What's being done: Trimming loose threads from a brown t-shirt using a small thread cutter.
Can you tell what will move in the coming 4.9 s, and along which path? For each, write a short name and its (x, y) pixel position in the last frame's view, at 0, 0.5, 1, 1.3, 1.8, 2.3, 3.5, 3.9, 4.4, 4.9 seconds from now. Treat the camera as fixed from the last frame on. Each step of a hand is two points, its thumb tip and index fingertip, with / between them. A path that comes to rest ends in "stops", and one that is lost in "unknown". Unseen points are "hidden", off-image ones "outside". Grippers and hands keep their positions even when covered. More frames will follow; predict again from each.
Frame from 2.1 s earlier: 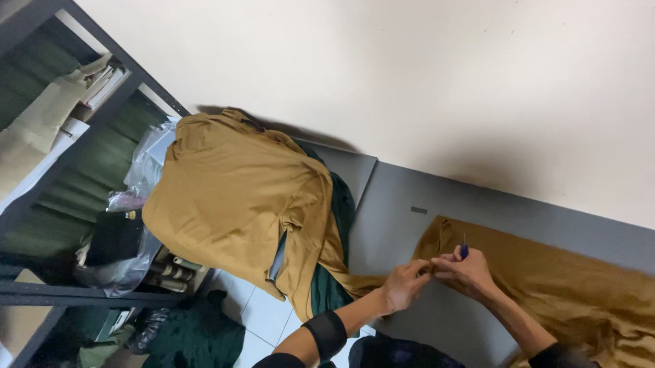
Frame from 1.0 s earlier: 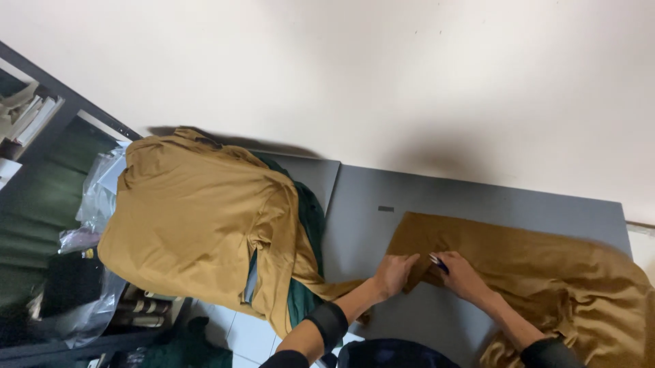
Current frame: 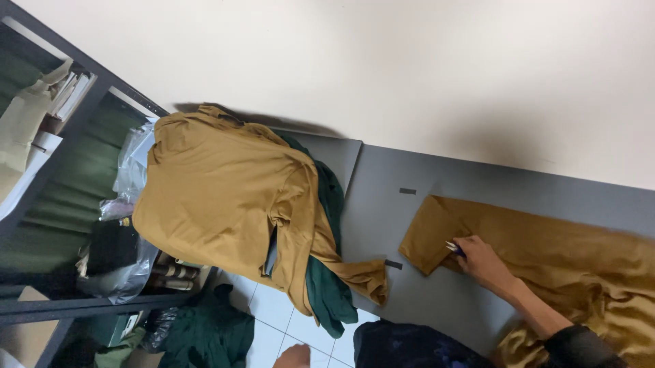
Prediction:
small blue thread cutter: (455, 248) (478, 225) (492, 206) (521, 212) (521, 221) (503, 215) (485, 201) (479, 210) (485, 212) (511, 212)
brown long-sleeved t-shirt: (573, 274) (584, 267) (602, 277) (611, 285) (585, 283) (567, 269) (611, 284) (617, 287) stops
left hand: (303, 360)/(303, 359) (359, 280)/(346, 278) (449, 241)/(439, 233) (397, 236)/(399, 238) (339, 336)/(337, 332) (380, 293)/(377, 272) (452, 232)/(445, 230) (446, 226)/(452, 223) (427, 210)/(431, 209) (427, 225)/(427, 228)
right hand: (458, 258)/(454, 236) (464, 237)/(475, 231) (462, 216)/(482, 219) (485, 214)/(506, 221) (488, 222)/(509, 227) (475, 215)/(493, 224) (457, 212)/(481, 213) (452, 226)/(478, 226) (461, 217)/(483, 225) (475, 213)/(496, 225)

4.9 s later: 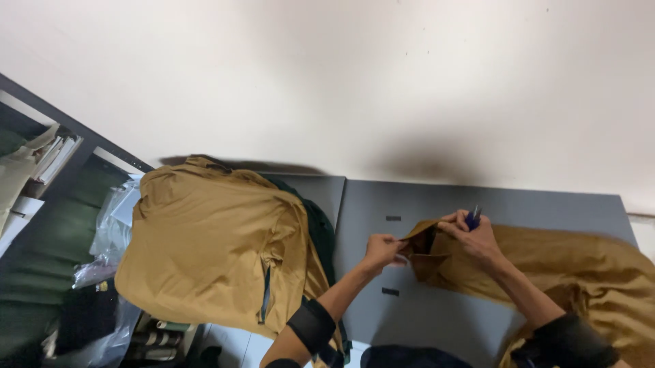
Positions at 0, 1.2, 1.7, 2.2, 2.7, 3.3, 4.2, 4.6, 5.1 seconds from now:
small blue thread cutter: (473, 219) (488, 226) (491, 226) (531, 228) (622, 303) (466, 267) (535, 254) (499, 353) (518, 297)
brown long-sleeved t-shirt: (573, 276) (568, 272) (568, 275) (553, 285) (536, 316) (520, 318) (506, 255) (515, 256) (550, 266)
left hand: (405, 241)/(405, 244) (406, 239)/(405, 234) (399, 234)/(399, 230) (334, 216)/(330, 215) (352, 219)/(347, 217) (428, 290)/(417, 246) (378, 240)/(381, 214) (419, 306)/(420, 296) (463, 273)/(464, 264)
right hand: (443, 223)/(463, 231) (462, 231)/(484, 234) (464, 233)/(480, 233) (510, 228)/(529, 240) (596, 314)/(631, 312) (470, 279)/(456, 256) (539, 267)/(542, 258) (495, 361)/(496, 326) (499, 296)/(507, 313)

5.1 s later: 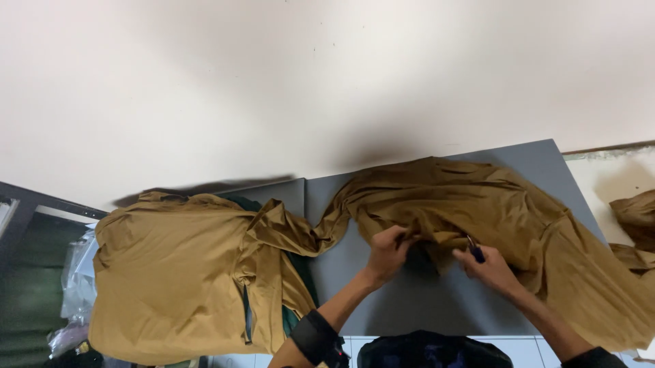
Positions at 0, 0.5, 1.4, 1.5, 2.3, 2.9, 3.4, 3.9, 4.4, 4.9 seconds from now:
small blue thread cutter: (475, 249) (533, 186) (518, 263) (518, 267) (516, 252) (505, 236) (508, 246) (522, 251) (524, 268) (585, 262)
brown long-sleeved t-shirt: (491, 215) (489, 202) (502, 222) (502, 223) (508, 217) (512, 213) (512, 215) (513, 214) (516, 215) (489, 222)
left hand: (415, 242)/(414, 234) (347, 227)/(347, 227) (341, 237)/(330, 231) (378, 252)/(371, 245) (471, 254)/(474, 254) (471, 235)/(469, 235) (475, 219)/(470, 222) (455, 229)/(460, 225) (407, 216)/(418, 200) (353, 237)/(354, 232)
right hand: (458, 254)/(469, 267) (524, 181)/(535, 193) (497, 266)/(500, 254) (499, 269)/(498, 264) (488, 262)/(490, 255) (480, 238)/(478, 233) (498, 240)/(493, 236) (503, 241)/(514, 241) (509, 259)/(515, 248) (581, 256)/(591, 256)

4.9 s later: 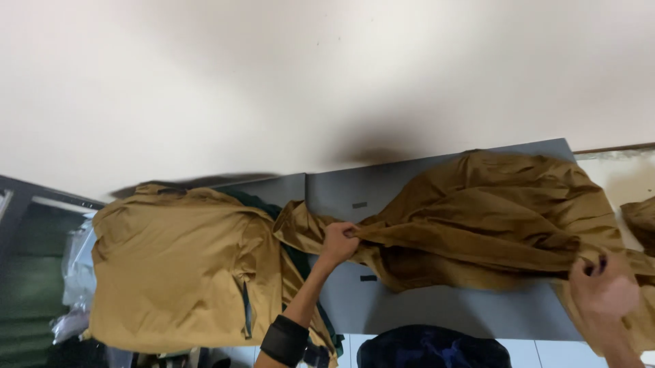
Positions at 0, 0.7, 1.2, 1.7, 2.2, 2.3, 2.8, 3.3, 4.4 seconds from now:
small blue thread cutter: (594, 266) (442, 254) (455, 252) (452, 244) (458, 256) (461, 265) (462, 262) (453, 262) (462, 254)
left hand: (356, 235)/(357, 229) (407, 246)/(411, 232) (409, 262)/(408, 252) (429, 271)/(411, 244) (411, 253)/(409, 241) (406, 250)/(405, 240) (417, 267)/(418, 255) (420, 264)/(416, 258) (418, 275)/(414, 278)
right hand: (589, 259)/(599, 259) (425, 262)/(427, 262) (438, 263)/(437, 267) (432, 251)/(431, 257) (437, 268)/(439, 274) (439, 273)/(441, 279) (440, 268)/(443, 258) (433, 271)/(432, 269) (446, 272)/(450, 276)

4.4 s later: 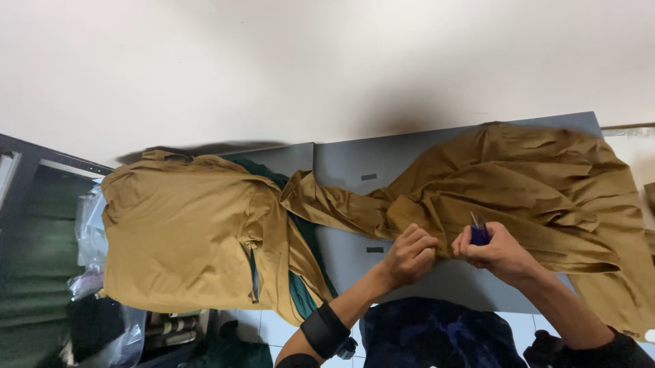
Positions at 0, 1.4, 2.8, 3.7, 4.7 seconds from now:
small blue thread cutter: (478, 231) (481, 253) (482, 256) (477, 251) (466, 245)
left hand: (431, 252)/(427, 255) (442, 232)/(445, 232) (446, 239)/(452, 228) (446, 252)/(444, 241) (436, 237)/(441, 236)
right hand: (460, 249)/(464, 254) (456, 255)/(455, 248) (452, 259)/(453, 248) (451, 252)/(448, 247) (473, 247)/(456, 238)

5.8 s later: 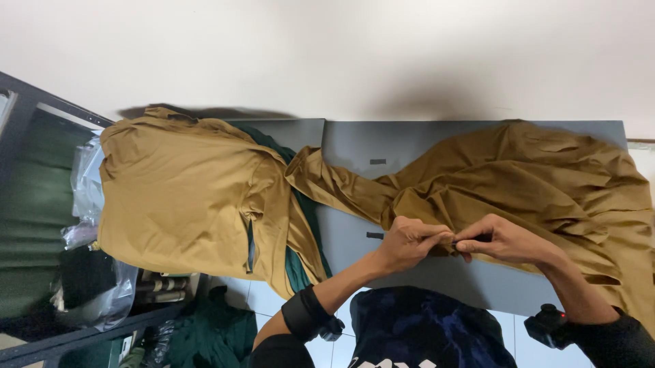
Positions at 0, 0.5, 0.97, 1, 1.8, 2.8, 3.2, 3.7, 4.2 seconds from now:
small blue thread cutter: (470, 239) (472, 239) (479, 250) (482, 255) (476, 264) (486, 217) (485, 224) (500, 223) (505, 199)
left hand: (448, 235)/(453, 234) (445, 232)/(451, 229) (346, 300)/(348, 296) (332, 313)/(336, 304) (340, 267)/(330, 263) (432, 233)/(439, 227) (445, 235)/(447, 233) (430, 221)/(428, 221) (444, 240)/(454, 233)
right hand: (458, 248)/(466, 257) (459, 253)/(454, 253) (468, 264)/(470, 259) (470, 268)/(474, 262) (463, 278)/(466, 274) (464, 233)/(468, 235) (467, 241)/(476, 241) (481, 247)/(490, 244) (493, 215)/(493, 218)

